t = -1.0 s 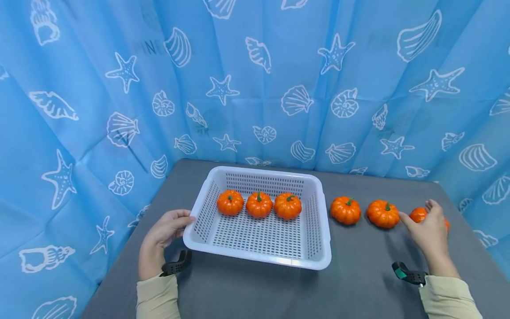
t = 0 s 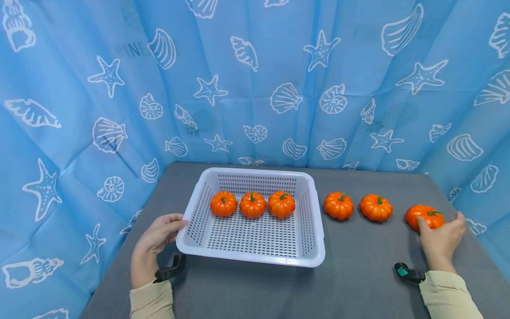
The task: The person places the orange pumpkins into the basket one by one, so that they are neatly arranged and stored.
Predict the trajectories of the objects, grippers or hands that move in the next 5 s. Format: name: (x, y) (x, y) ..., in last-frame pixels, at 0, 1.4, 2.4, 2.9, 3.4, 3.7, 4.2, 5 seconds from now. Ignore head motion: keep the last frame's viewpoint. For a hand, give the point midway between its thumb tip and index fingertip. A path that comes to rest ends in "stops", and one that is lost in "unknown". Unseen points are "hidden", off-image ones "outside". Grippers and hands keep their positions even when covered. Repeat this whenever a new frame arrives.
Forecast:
orange pumpkin: (425, 217) (421, 213) (378, 176) (342, 163) (291, 162) (268, 170) (238, 191) (218, 223)
right hand: (448, 215) (430, 214) (388, 173) (350, 160) (296, 161) (274, 168) (243, 189) (223, 222)

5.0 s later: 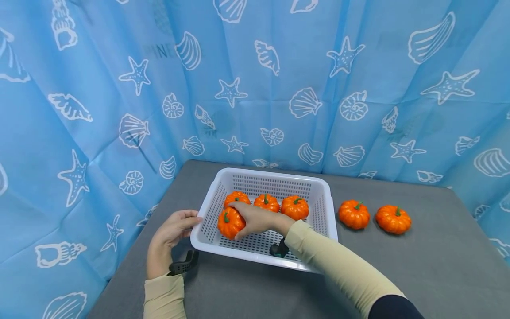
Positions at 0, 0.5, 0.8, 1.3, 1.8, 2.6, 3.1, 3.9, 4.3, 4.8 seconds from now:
orange pumpkin: (231, 222) (227, 233) stops
right hand: (236, 222) (231, 233) (231, 233) (233, 233) (238, 222) (323, 170) (397, 184) (404, 213) stops

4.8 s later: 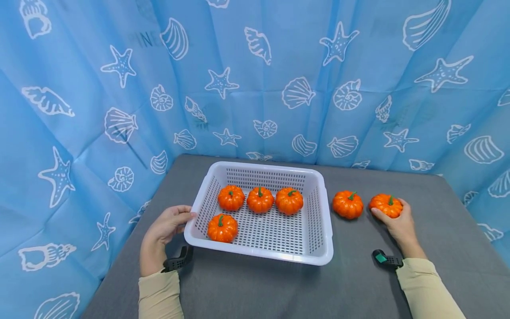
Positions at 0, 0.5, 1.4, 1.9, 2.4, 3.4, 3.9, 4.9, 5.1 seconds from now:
orange pumpkin: (386, 206) (386, 207) (363, 170) (308, 160) (272, 189) (254, 231) stops
right hand: (394, 204) (394, 204) (368, 166) (311, 158) (273, 187) (256, 230) (255, 232) (255, 226) (261, 216)

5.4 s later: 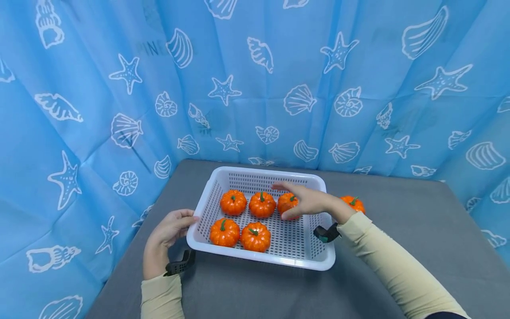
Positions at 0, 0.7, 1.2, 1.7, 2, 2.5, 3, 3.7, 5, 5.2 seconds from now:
orange pumpkin: (354, 205) (354, 205) (354, 205) (352, 209) (352, 208) (352, 209) (353, 209) (357, 205) (301, 195) (294, 202)
right hand: (281, 201) (342, 188) (367, 203) (360, 210) (358, 209) unknown

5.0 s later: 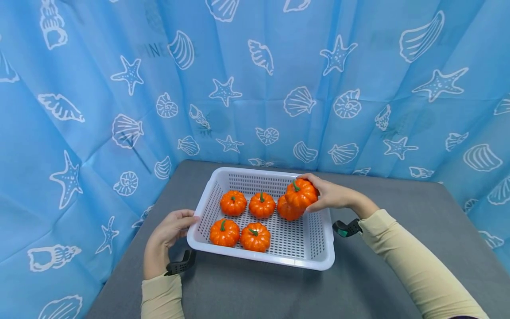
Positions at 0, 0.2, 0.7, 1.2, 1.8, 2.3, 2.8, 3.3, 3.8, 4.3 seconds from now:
orange pumpkin: (301, 194) (294, 201) (288, 224) (287, 238) (286, 240) (288, 239) stops
right hand: (306, 194) (298, 201) (290, 223) (289, 237) (288, 238) (293, 236) (293, 236) (295, 234) stops

